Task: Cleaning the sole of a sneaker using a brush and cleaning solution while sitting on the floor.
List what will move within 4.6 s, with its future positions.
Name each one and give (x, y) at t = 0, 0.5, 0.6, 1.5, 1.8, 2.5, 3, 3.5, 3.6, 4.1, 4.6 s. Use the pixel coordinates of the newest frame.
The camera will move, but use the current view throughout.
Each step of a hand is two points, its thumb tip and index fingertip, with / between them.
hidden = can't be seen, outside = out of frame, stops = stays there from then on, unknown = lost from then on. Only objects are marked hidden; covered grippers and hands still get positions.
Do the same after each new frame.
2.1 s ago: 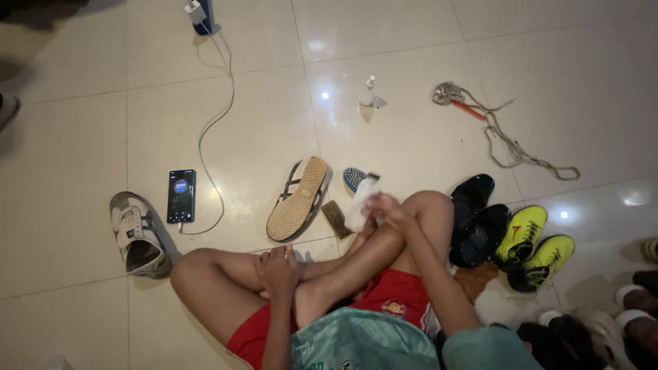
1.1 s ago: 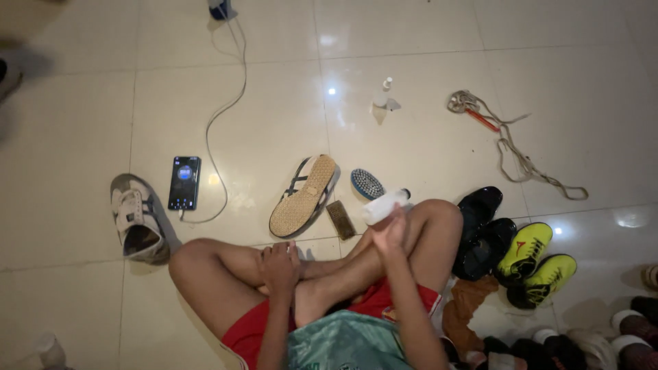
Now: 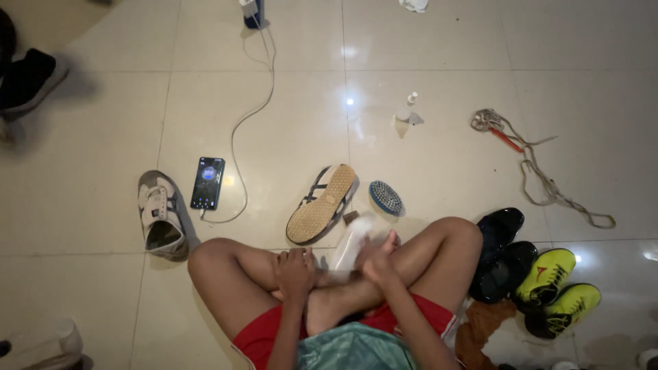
clear plastic bottle of cleaning solution: (351, 246) (363, 235) (370, 228) (341, 249) (336, 257) (329, 258) (377, 222) (384, 219) stops
black bottle cap: hidden hidden hidden (331, 240) (320, 251) (311, 260) (309, 248) stops
left hand: (309, 250)/(302, 254) (307, 251)/(302, 255) (307, 252)/(303, 256) (320, 251)/(314, 238) (321, 260)/(318, 247) (313, 257)/(309, 263) (309, 247)/(313, 253) (311, 251)/(313, 253) stops
right hand: (377, 235)/(370, 240) (391, 230)/(365, 226) (380, 230)/(384, 223) (334, 261)/(341, 235) (331, 272)/(329, 247) (333, 265)/(331, 244) (376, 234)/(380, 213) (382, 228)/(376, 207) stops

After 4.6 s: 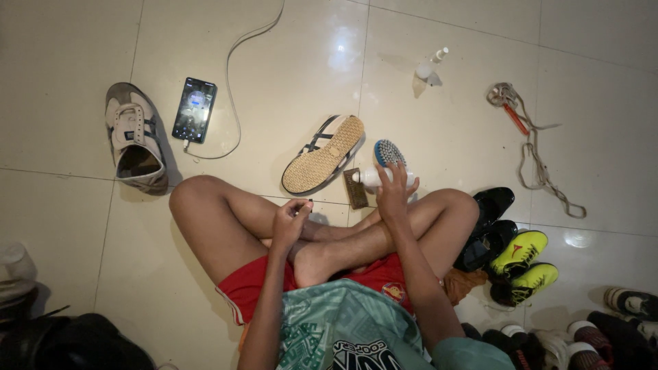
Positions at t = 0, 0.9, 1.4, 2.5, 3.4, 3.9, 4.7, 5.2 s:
clear plastic bottle of cleaning solution: (382, 178) (377, 179) (365, 198) (355, 229) (361, 251) (438, 176) (454, 156) (454, 156)
black bottle cap: (309, 202) (304, 202) (341, 205) (344, 228) (352, 246) (455, 170) (473, 149) (473, 149)
brown cloth: (464, 285) (464, 285) (464, 285) (464, 285) (464, 285) (464, 285) (472, 292) (385, 262)
left hand: (310, 203)/(309, 202) (306, 207)/(305, 198) (345, 212)/(340, 194) (352, 235)/(337, 222) (353, 252)/(347, 236) (316, 239)/(312, 208) (353, 246)/(355, 236) (382, 285)/(368, 241)
right hand: (380, 189)/(378, 166) (380, 190)/(385, 168) (354, 214)/(367, 191) (349, 241)/(352, 210) (353, 265)/(350, 236) (428, 175)/(449, 168) (442, 277)/(461, 276) (403, 260)/(394, 252)

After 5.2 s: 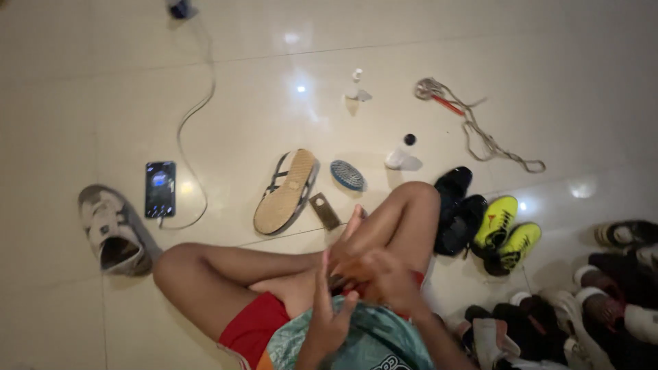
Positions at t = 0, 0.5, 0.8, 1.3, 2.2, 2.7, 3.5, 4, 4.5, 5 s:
brown rectangular brush: (325, 211) (325, 211) (324, 209) (323, 207) (312, 181) (308, 154) (306, 182) (309, 169) (313, 155) (314, 173)
brown cloth: (352, 267) (214, 350) (213, 366) (232, 364) outside stops
left hand: (350, 288)/(329, 253) (192, 351)/(190, 341) outside/(196, 368) (221, 366)/(227, 368) (304, 211)/(267, 185) (304, 205)/(273, 189) (303, 201)/(272, 189) stops
right hand: (373, 261)/(364, 256) (317, 232)/(337, 207) (324, 224)/(334, 204) (314, 215)/(320, 202) (310, 188)/(320, 174) (307, 169)/(304, 152) (303, 192)/(300, 178) (308, 178)/(306, 165) (308, 163)/(310, 152) (310, 182)/(308, 171)

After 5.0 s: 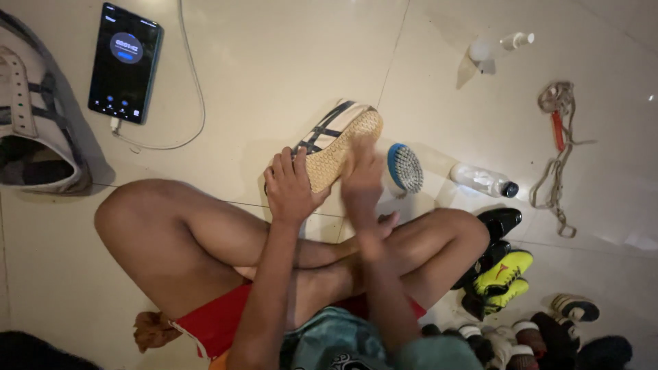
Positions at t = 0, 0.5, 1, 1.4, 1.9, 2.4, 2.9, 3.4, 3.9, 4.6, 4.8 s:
brown rectangular brush: (362, 149) (348, 171) (356, 167) (381, 135) (385, 130) (383, 141) (366, 146) (343, 159) (329, 160) (352, 133) (365, 110)
left hand: (335, 183)/(301, 149) (334, 184)/(300, 150) (334, 183)/(300, 151) (330, 185)/(300, 151) (332, 184)/(300, 151) (334, 185)/(301, 151) (336, 181)/(301, 151) (335, 180)/(300, 150) (327, 171)/(299, 149) (330, 188)/(295, 148) (326, 192)/(279, 152)
right hand: (350, 158)/(355, 142) (335, 176)/(354, 160) (348, 168)/(364, 152) (365, 141)/(387, 132) (369, 135)/(392, 127) (366, 143)/(390, 133) (351, 153)/(370, 138) (336, 170)/(348, 149) (322, 175)/(326, 153) (341, 138)/(352, 145) (355, 128)/(363, 116)

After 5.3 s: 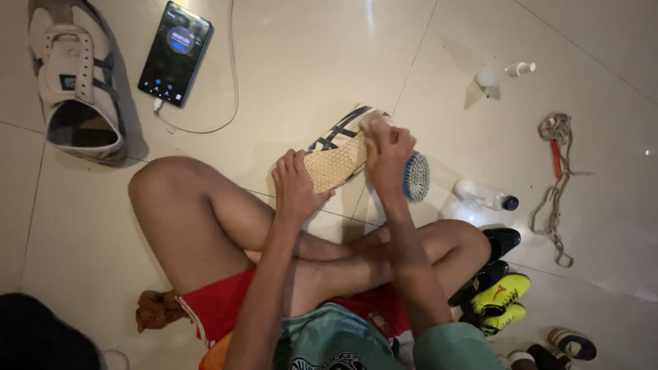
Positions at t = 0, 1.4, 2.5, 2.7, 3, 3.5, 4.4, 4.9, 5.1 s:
brown rectangular brush: (374, 127) (330, 186) (398, 130) (358, 160) (394, 116) (386, 122) (342, 171) (360, 159) (365, 160)
right hand: (364, 144)/(372, 134) (323, 196)/(332, 176) (384, 140)/(398, 129) (352, 170)/(359, 153) (381, 128)/(394, 116) (375, 137)/(384, 126) (337, 180)/(345, 161) (351, 167)/(362, 149) (358, 167)/(368, 152)

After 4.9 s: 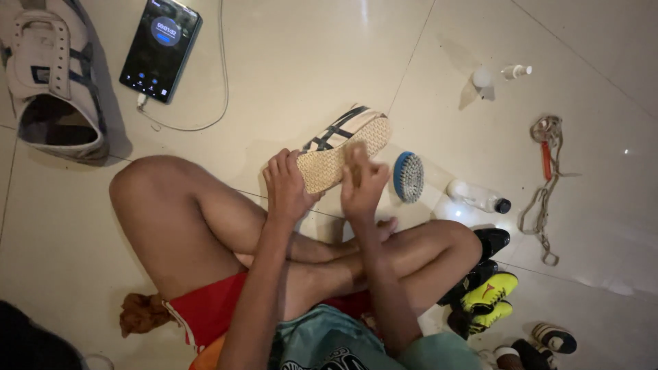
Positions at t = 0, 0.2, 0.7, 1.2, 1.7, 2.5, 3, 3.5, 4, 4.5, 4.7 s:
brown rectangular brush: (356, 157) (361, 158) (357, 162) (400, 121) (386, 135) (395, 135) (382, 142) (364, 148) (368, 149) (393, 135) (362, 150)
right hand: (346, 165)/(358, 147) (354, 165)/(364, 150) (342, 166)/(362, 153) (384, 124)/(401, 122) (372, 137)/(390, 131) (382, 137)/(395, 134) (372, 143)/(388, 137) (349, 150)/(364, 138) (357, 161)/(363, 145) (380, 146)/(396, 128) (355, 162)/(365, 142)

